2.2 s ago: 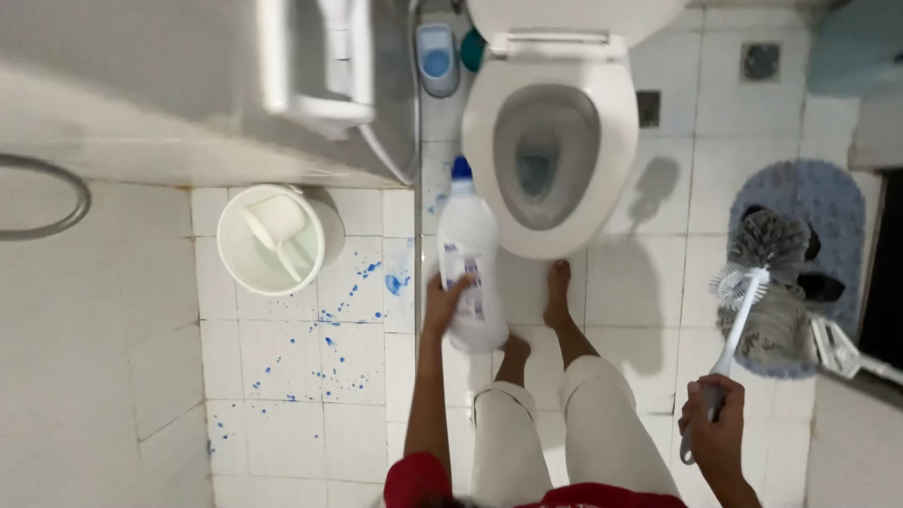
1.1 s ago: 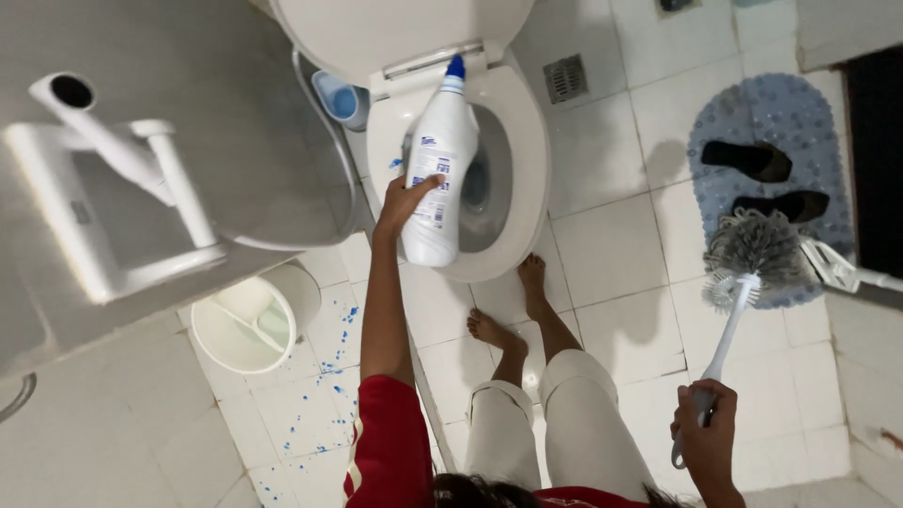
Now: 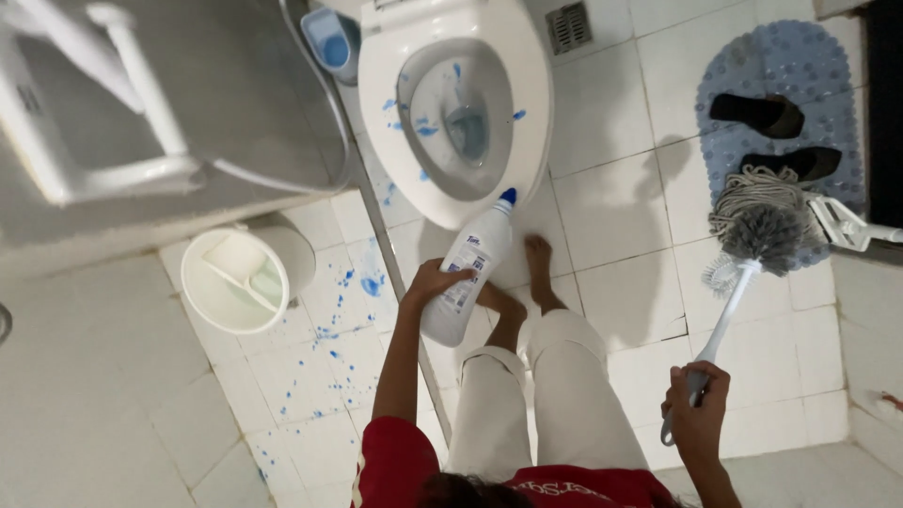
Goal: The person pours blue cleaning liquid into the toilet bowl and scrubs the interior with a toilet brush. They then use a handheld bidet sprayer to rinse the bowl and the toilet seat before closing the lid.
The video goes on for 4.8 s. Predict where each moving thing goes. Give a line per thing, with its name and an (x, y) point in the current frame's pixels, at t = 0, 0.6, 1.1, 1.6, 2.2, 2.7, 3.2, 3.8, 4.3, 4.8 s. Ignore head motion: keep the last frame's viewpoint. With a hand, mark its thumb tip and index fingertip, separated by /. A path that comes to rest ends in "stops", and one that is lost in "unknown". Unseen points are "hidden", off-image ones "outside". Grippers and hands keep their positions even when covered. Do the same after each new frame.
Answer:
white cleaner bottle with blue cap: (467, 271) (430, 278) (355, 304) (310, 273) (329, 234) stops
toilet brush with grey bristles: (734, 302) (693, 266) (604, 241) (600, 210) (592, 196) (551, 232) (500, 246) (470, 194) (414, 97) (431, 77)
left hand: (474, 274)/(465, 268) (439, 297)/(431, 282) (394, 312)/(369, 303) (338, 267)/(321, 279) (352, 230)/(339, 242) (367, 244)/(349, 273) (441, 351)/(425, 367) (445, 346)/(433, 361) (512, 295)/(503, 314) (459, 194)/(441, 198)
right hand: (677, 371)/(691, 369) (657, 346)/(673, 338) (606, 330)/(617, 320) (601, 298)/(613, 284) (598, 268)/(610, 243) (583, 296)/(577, 265) (548, 296)/(527, 270) (520, 226)/(498, 201) (476, 113)/(451, 92) (491, 113)/(467, 82)

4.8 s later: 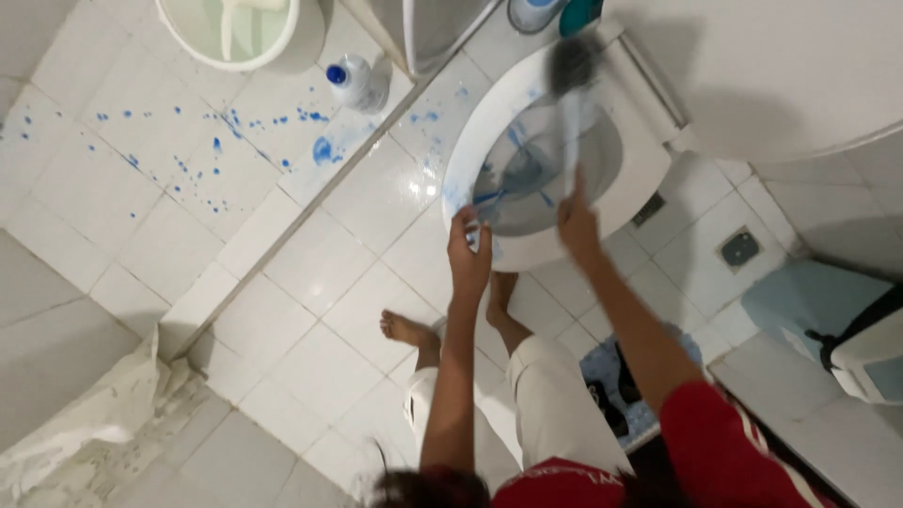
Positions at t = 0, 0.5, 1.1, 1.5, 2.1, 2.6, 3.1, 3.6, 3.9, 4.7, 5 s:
toilet brush with grey bristles: (571, 130) (522, 160) (495, 295) (485, 297) (533, 317) (587, 304) (617, 248) (644, 261) (639, 223) (649, 175) (574, 127)
left hand: (484, 223)/(470, 206) (459, 304)/(441, 289) (409, 342)/(391, 328) (372, 390)/(353, 376) (376, 408)/(358, 391) (360, 415)/(340, 395) (407, 399)/(394, 379) (465, 354)/(425, 337) (467, 349)/(432, 333) (450, 359)/(438, 347) (459, 360)/(443, 348)
right hand: (564, 204)/(581, 167) (530, 234)/(538, 218) (525, 351)/(521, 319) (471, 346)/(487, 321) (510, 371)/(531, 349) (563, 351)/(585, 330) (613, 296)/(628, 268) (638, 317)/(657, 286) (632, 283)/(653, 256) (694, 227)/(683, 186) (603, 186)/(602, 152)

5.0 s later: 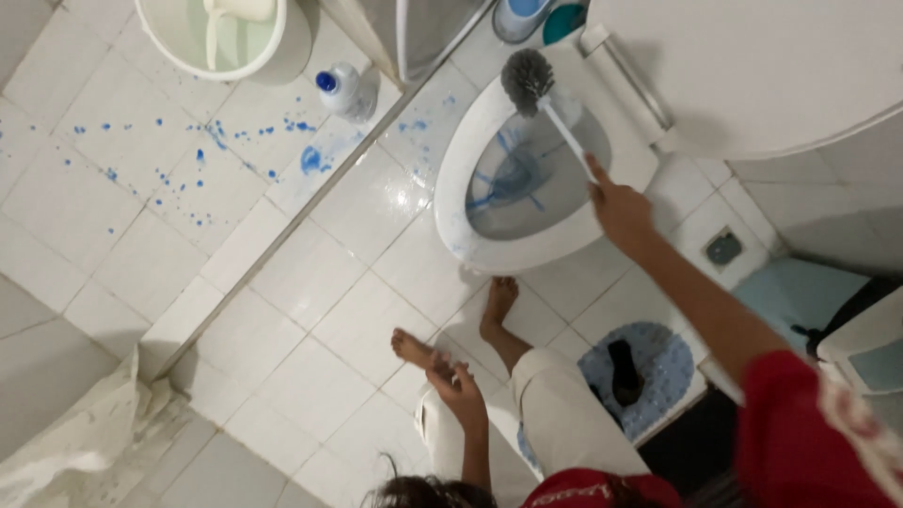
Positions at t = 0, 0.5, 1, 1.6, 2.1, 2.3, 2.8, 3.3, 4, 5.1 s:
toilet brush with grey bristles: (562, 130) (596, 128) (630, 139) (654, 116) (698, 117) (764, 77) outside (819, 100) (704, 192) (499, 256)
left hand: (454, 366)/(438, 354) (436, 369)/(424, 359) (441, 358)/(427, 349) (448, 370)/(430, 361) (447, 373)/(430, 363) (442, 371)/(427, 363) (457, 366)/(440, 355) (457, 372)/(440, 361) (445, 379)/(424, 373) (445, 376)/(423, 365)
right hand: (592, 187)/(590, 154) (610, 190)/(617, 154) (644, 203)/(652, 171) (681, 177)/(687, 135) (778, 183)/(740, 131) (821, 158)/(825, 103) outside (873, 185)/(881, 131) (734, 249)/(736, 213) (517, 301)/(517, 271)

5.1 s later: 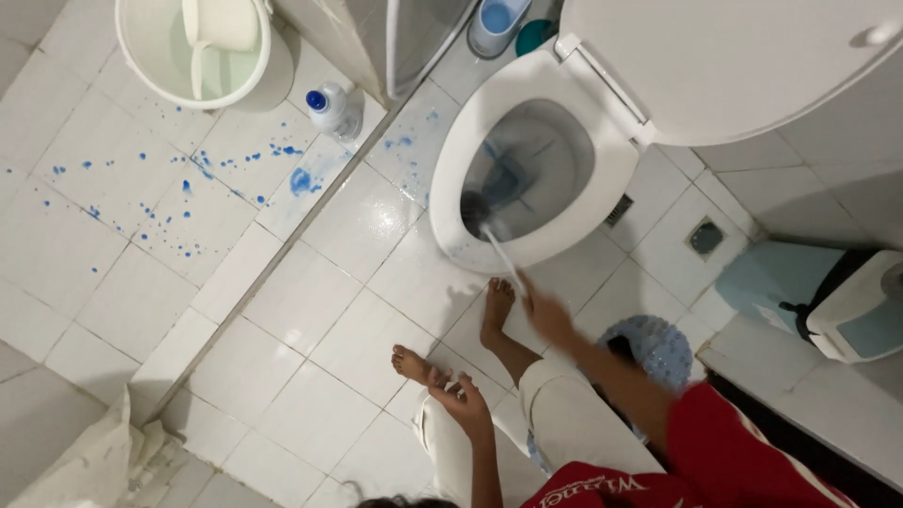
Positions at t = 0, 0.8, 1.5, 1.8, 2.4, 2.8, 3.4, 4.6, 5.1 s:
toilet brush with grey bristles: (501, 254) (492, 244) (562, 318) (553, 293) (620, 208) (611, 157) (604, 135) (806, 112) (823, 73)
left hand: (458, 376)/(436, 368) (433, 405)/(411, 395) (415, 419)/(392, 406) (415, 415)/(390, 402) (431, 406)/(406, 395) (441, 403)/(417, 394) (453, 395)/(429, 388) (444, 387)/(420, 382) (438, 393)/(414, 387)
right hand: (522, 297)/(520, 268) (471, 284)/(487, 269) (552, 372)/(568, 347) (544, 360)/(540, 385) (631, 267)/(631, 249) (666, 198)/(628, 167) (650, 162)/(616, 135) outside outside

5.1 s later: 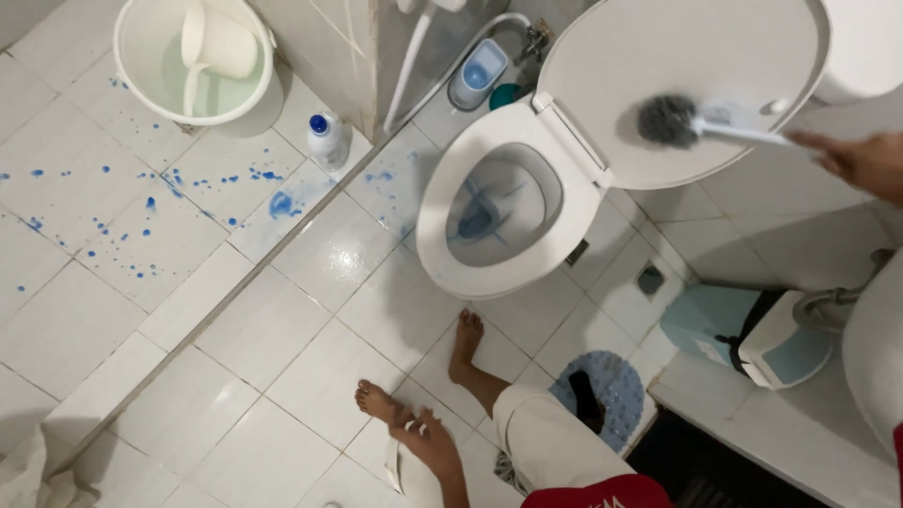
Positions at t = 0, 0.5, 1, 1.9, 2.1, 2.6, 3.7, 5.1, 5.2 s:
toilet brush with grey bristles: (738, 133) (643, 104) (668, 192) (470, 269) (522, 247) (483, 234) (521, 221) (497, 206) (489, 207)
left hand: (419, 412)/(394, 408) (424, 405)/(401, 404) (424, 408)/(399, 407) (461, 395)/(435, 388) (458, 387)/(433, 377) (440, 371)/(416, 366) (425, 367)/(402, 358) (423, 360)/(402, 348) (427, 360)/(405, 346)
right hand: (818, 162)/(795, 128) (702, 133)/(682, 99) (720, 232)/(696, 187) (484, 300)/(475, 278) (542, 266)/(529, 251) (484, 257)/(490, 237) (531, 256)/(527, 232) (493, 233)/(490, 229) (486, 244)/(491, 222)

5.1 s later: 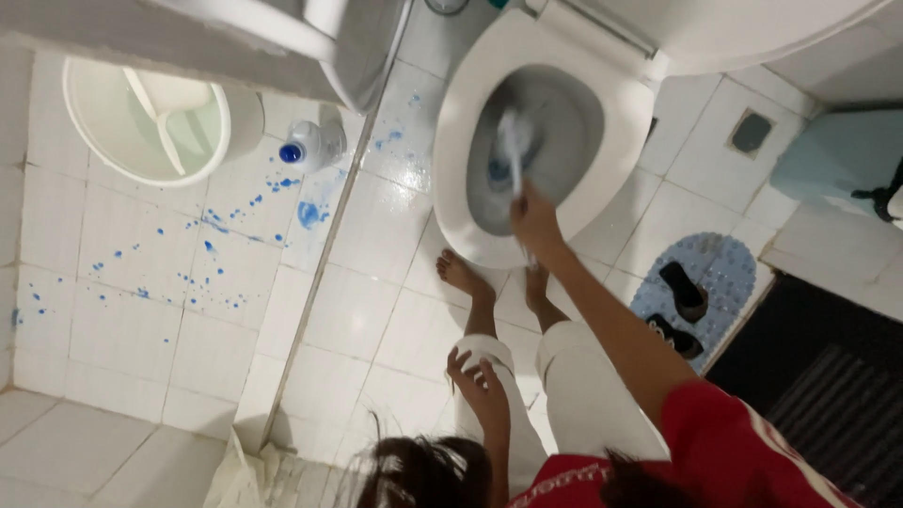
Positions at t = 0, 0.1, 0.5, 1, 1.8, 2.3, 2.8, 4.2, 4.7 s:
toilet brush with grey bristles: (515, 164) (505, 167) (510, 193) (539, 216) (588, 98) (530, 98) (588, 111) (529, 202) (512, 197)
left hand: (481, 361)/(459, 348) (484, 359)/(461, 345) (494, 354)/(466, 341) (510, 339)/(480, 337) (580, 311)/(549, 320) (579, 331)/(551, 341) (587, 324)/(557, 342) stops
right hand: (518, 199)/(514, 193) (513, 215)/(513, 182) (540, 241)/(530, 213) (592, 221)/(564, 214) (631, 95)/(632, 89) (571, 81)/(549, 85) (633, 118)/(610, 110) (569, 206)/(555, 194) (533, 194)/(529, 184)

